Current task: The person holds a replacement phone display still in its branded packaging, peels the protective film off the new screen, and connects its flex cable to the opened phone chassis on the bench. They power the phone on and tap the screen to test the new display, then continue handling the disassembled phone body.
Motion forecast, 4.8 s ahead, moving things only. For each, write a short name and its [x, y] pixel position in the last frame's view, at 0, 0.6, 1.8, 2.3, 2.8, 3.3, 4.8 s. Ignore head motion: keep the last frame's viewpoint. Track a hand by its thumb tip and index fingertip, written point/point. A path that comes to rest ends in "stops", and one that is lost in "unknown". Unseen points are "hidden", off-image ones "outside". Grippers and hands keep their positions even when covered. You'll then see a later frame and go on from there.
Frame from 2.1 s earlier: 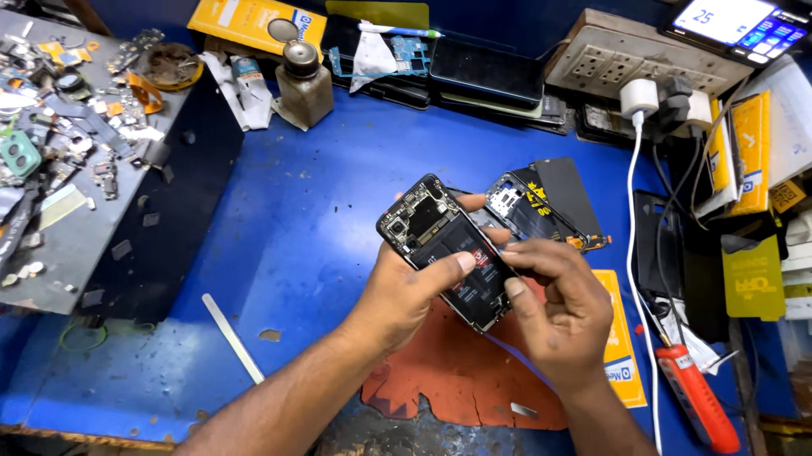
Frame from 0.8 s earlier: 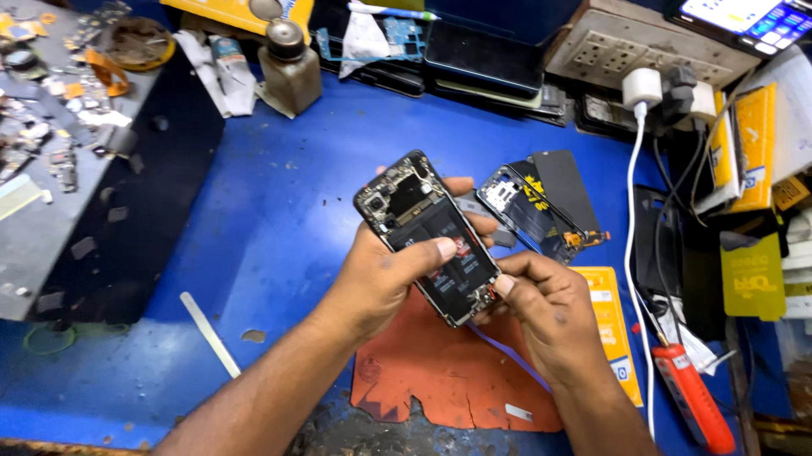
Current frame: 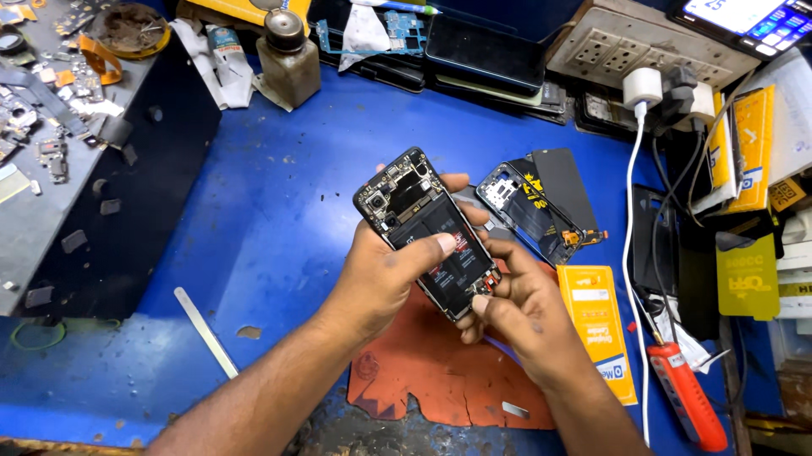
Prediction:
black smartphone with open back: [429, 234] [429, 236] [463, 273] [468, 278] [470, 288] [421, 237] [442, 232]
left hand: [448, 244]/[462, 182] [449, 247]/[462, 183] [479, 284]/[500, 231] [482, 288]/[508, 243] [486, 297]/[512, 251] [437, 233]/[441, 186] [385, 196]/[476, 209]
right hand: [480, 301]/[473, 251] [488, 297]/[484, 246] [476, 300]/[482, 243] [469, 312]/[473, 254] [488, 306]/[497, 251] [441, 317]/[455, 264] [507, 281]/[512, 245]

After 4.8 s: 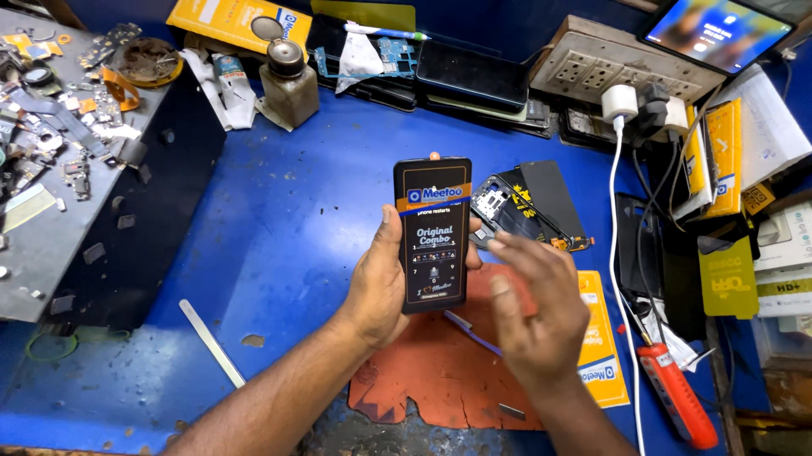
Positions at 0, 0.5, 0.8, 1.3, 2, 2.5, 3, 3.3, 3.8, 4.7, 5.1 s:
left hand: [382, 204]/[465, 215] [392, 213]/[469, 232] [386, 211]/[465, 217] [384, 211]/[465, 228] [385, 205]/[464, 208] [380, 204]/[460, 212] [382, 204]/[459, 210] [389, 208]/[463, 222] [383, 204]/[468, 219] [382, 201]/[468, 219] [376, 201]/[453, 200]
right hand: [495, 279]/[498, 247] [438, 306]/[442, 261] [456, 297]/[460, 252] [444, 305]/[441, 265] [494, 289]/[485, 261] [472, 310]/[446, 284] [469, 311]/[441, 286] [444, 308]/[426, 282] [467, 290]/[453, 264] [485, 296]/[466, 272] [465, 320]/[435, 295]

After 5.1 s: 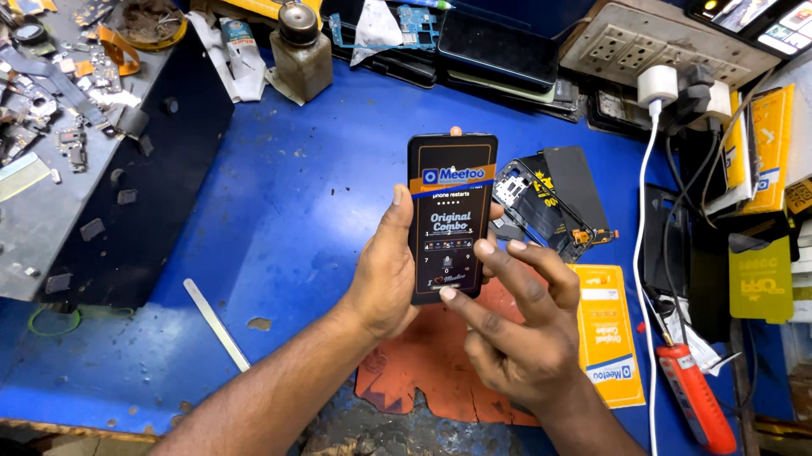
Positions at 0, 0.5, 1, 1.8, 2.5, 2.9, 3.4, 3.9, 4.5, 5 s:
black smartphone with open back: [452, 219] [451, 218] [451, 219] [442, 215] [451, 219] [444, 214] [453, 219] [495, 268] [493, 266] [475, 244]
branded clear protective screen film: [452, 219] [451, 218] [451, 219] [442, 215] [451, 219] [444, 214] [453, 219] [495, 268] [493, 266] [475, 244]
left hand: [391, 186]/[475, 188] [391, 184]/[478, 187] [393, 184]/[475, 183] [385, 181]/[475, 188] [391, 185]/[478, 184] [384, 176]/[486, 198] [393, 187]/[481, 195] [461, 238]/[513, 254] [455, 230]/[512, 252] [428, 206]/[506, 233]
right hand: [481, 317]/[451, 291] [489, 312]/[461, 287] [492, 313]/[462, 286] [495, 315]/[468, 289] [495, 315]/[465, 294] [500, 313]/[467, 292] [494, 308]/[476, 276] [484, 289]/[530, 222] [508, 284]/[539, 228] [519, 277]/[531, 236]

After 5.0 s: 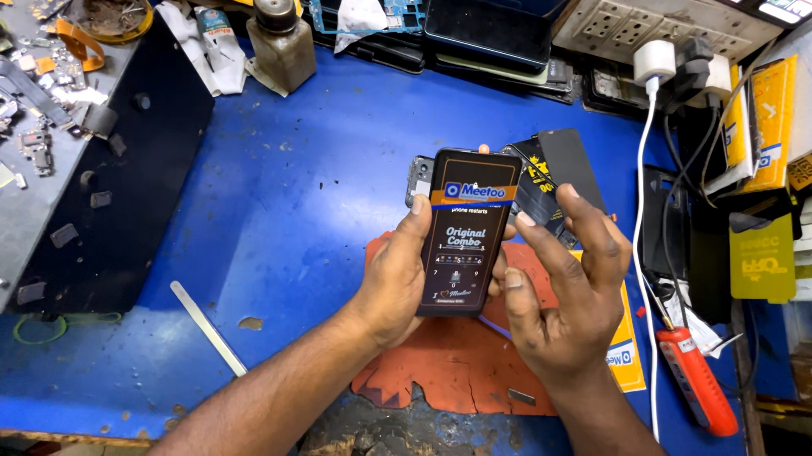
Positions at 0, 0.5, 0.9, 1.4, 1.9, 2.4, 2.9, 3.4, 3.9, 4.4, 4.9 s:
black smartphone with open back: [466, 233] [458, 227] [453, 221] [465, 231] [469, 235] [463, 230] [470, 236] [473, 240] [467, 232] [464, 230] [461, 228]
branded clear protective screen film: [466, 233] [458, 227] [453, 221] [465, 231] [469, 235] [463, 230] [470, 236] [473, 240] [467, 232] [464, 230] [461, 228]
left hand: [416, 195]/[498, 220] [403, 187]/[483, 190] [394, 184]/[479, 191] [412, 196]/[486, 202] [421, 200]/[487, 210] [412, 192]/[487, 211] [424, 200]/[496, 211] [423, 205]/[497, 215] [415, 198]/[496, 215] [412, 193]/[495, 198] [411, 193]/[491, 196]
right hand: [512, 266]/[523, 223] [487, 278]/[478, 254] [480, 289]/[461, 266] [481, 278]/[476, 242] [479, 276]/[488, 233] [466, 292]/[455, 259] [473, 283]/[477, 241] [483, 286]/[486, 255] [456, 309]/[448, 278] [486, 283]/[483, 253] [516, 271]/[510, 243]

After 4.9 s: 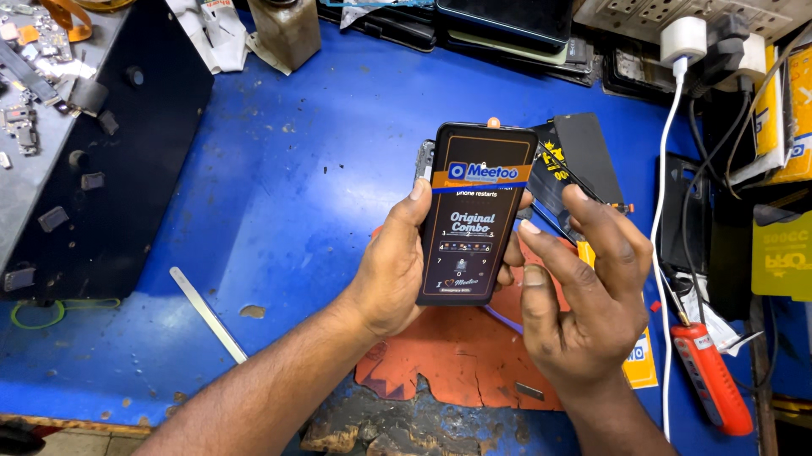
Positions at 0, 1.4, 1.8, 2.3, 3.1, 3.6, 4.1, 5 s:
black smartphone with open back: [472, 215] [467, 211] [473, 215] [458, 204] [464, 207] [468, 210] [465, 207] [473, 212]
branded clear protective screen film: [472, 215] [467, 211] [473, 215] [458, 204] [464, 207] [468, 210] [465, 207] [473, 212]
left hand: [419, 176]/[505, 181] [410, 171]/[504, 190] [416, 177]/[508, 194] [401, 168]/[484, 169] [404, 171]/[494, 182] [410, 173]/[491, 174] [406, 169]/[496, 171] [415, 179]/[500, 187]
right hand: [530, 262]/[525, 232] [480, 278]/[514, 267] [488, 273]/[511, 270] [486, 311]/[456, 284] [500, 290]/[477, 265] [461, 296]/[447, 263] [508, 274]/[496, 250] [459, 296]/[450, 259]

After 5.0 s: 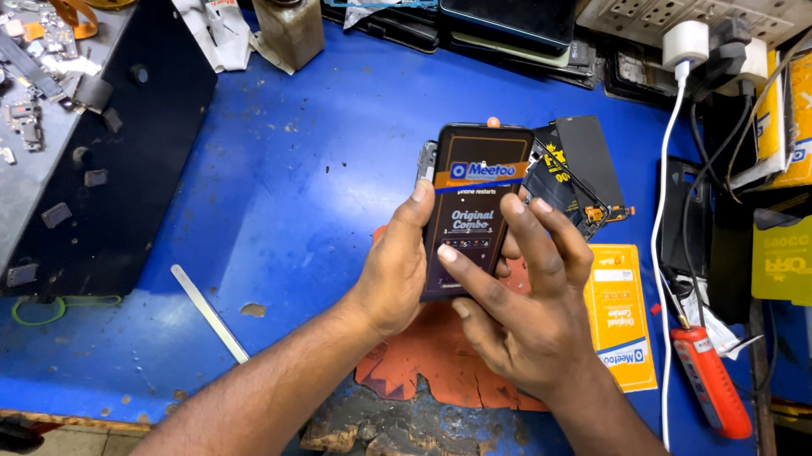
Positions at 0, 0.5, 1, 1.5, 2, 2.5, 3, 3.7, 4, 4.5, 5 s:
black smartphone with open back: [473, 213] [471, 212] [482, 222] [476, 218] [479, 220] [481, 221] [483, 223] [513, 280] [512, 280] [496, 247] [483, 227]
branded clear protective screen film: [473, 213] [471, 212] [482, 222] [476, 218] [479, 220] [481, 221] [483, 223] [515, 281] [517, 283] [503, 262] [484, 263]
left hand: [416, 179]/[500, 188] [417, 174]/[505, 183] [427, 186]/[506, 211] [422, 178]/[504, 179] [427, 183]/[503, 191] [427, 184]/[505, 204] [429, 183]/[513, 192] [494, 245]/[520, 310] [496, 240]/[526, 308] [453, 201]/[516, 228] [432, 181]/[510, 196]
right hand: [458, 296]/[450, 259] [501, 280]/[488, 251] [465, 291]/[459, 249] [499, 278]/[502, 239] [496, 280]/[499, 244] [484, 286]/[479, 246] [498, 280]/[499, 243] [582, 237]/[590, 224] [567, 240]/[589, 245] [492, 285]/[507, 287] [481, 304]/[481, 306]

